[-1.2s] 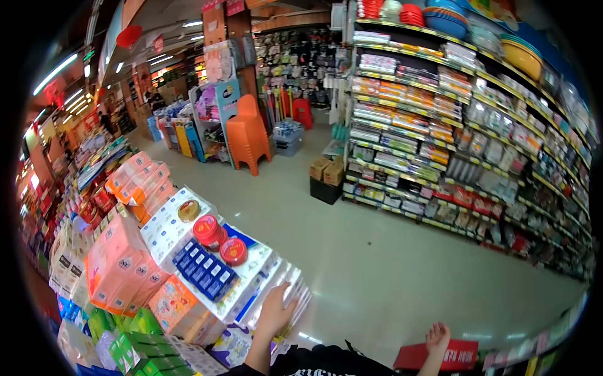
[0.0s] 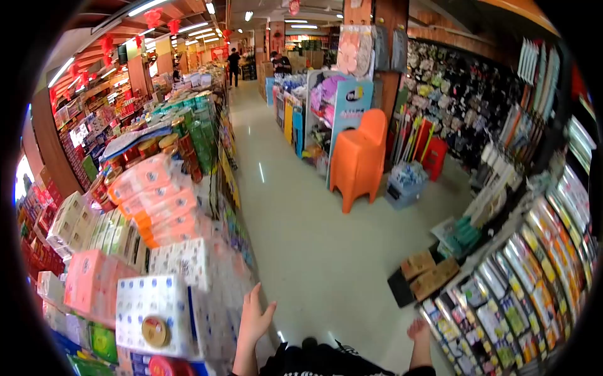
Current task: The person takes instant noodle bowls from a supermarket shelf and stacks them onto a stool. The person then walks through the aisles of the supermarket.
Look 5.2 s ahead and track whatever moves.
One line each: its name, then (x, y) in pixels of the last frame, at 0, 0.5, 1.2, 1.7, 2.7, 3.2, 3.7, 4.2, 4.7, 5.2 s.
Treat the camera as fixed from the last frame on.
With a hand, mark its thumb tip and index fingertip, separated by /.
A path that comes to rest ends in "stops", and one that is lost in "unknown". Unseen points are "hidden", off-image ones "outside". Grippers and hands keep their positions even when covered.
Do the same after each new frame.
left hand: (277, 306)/(260, 287) (280, 192)/(268, 181) (242, 125)/(234, 120) (244, 111)/(237, 107) (246, 87)/(244, 84) (242, 90)/(239, 89) (249, 80)/(248, 80) (267, 75)/(267, 73) (259, 77)/(258, 75) (260, 71)/(260, 70)
right hand: (421, 318)/(421, 321) (410, 230)/(408, 230) (301, 54)/(303, 43) (286, 54)/(288, 47) (272, 54)/(272, 51) (276, 56)/(277, 53) (290, 71)/(292, 70) (294, 78)/(295, 78) (285, 69)/(286, 68) (281, 69)/(282, 68)

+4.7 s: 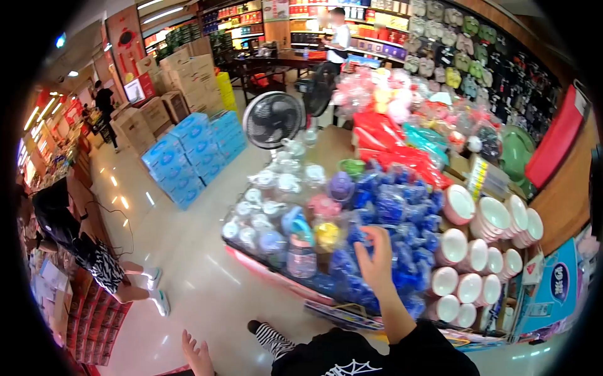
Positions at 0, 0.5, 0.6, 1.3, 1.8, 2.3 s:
left hand: (200, 343)/(182, 330) (136, 249)/(128, 234) (134, 234)/(127, 220) (129, 176)/(126, 169) (137, 149)/(136, 143) (161, 118)/(159, 114)
right hand: (359, 246)/(364, 232) (252, 202)/(258, 190) (241, 189)/(247, 179) (195, 145)/(199, 139) (187, 129)/(191, 124) (214, 91)/(218, 86)

